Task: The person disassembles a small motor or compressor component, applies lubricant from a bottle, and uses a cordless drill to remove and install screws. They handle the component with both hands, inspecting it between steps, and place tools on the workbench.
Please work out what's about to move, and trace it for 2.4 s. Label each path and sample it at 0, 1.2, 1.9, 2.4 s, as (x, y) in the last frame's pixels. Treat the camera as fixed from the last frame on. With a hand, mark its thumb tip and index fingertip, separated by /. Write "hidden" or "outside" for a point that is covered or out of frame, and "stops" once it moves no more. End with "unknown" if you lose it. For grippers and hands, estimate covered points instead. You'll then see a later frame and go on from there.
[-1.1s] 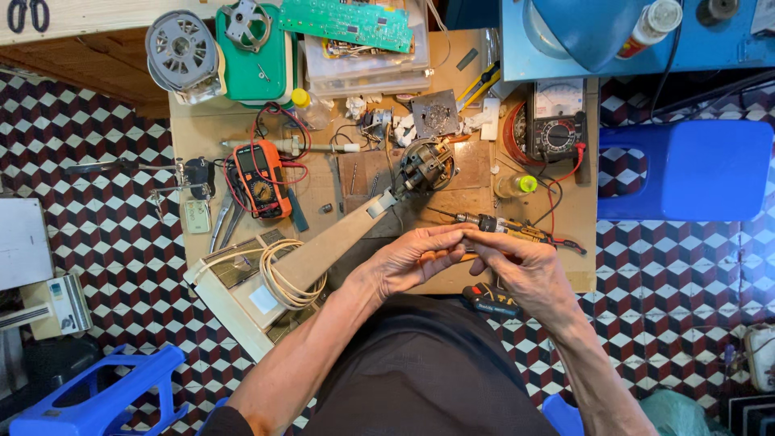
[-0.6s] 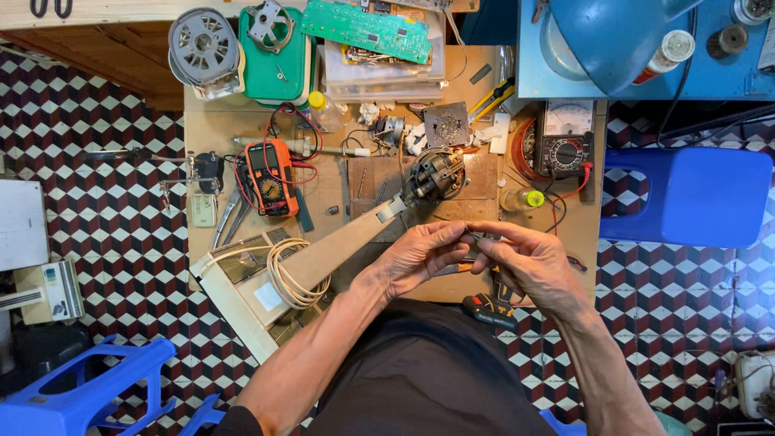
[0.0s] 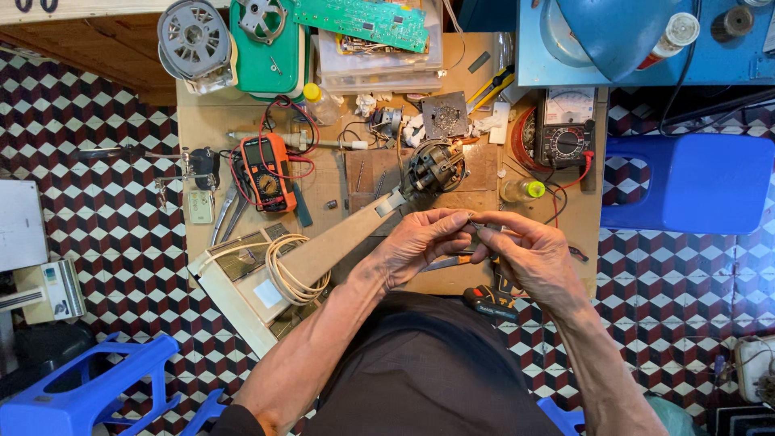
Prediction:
small metal motor part: (477, 225) (479, 207) (485, 201) (480, 196)
left hand: (453, 217)/(468, 218) (464, 209)/(472, 200) (473, 199)/(480, 193) (467, 190)/(470, 197)
right hand: (489, 233)/(475, 218) (484, 220)/(479, 202) (489, 212)/(487, 194) (487, 209)/(489, 191)

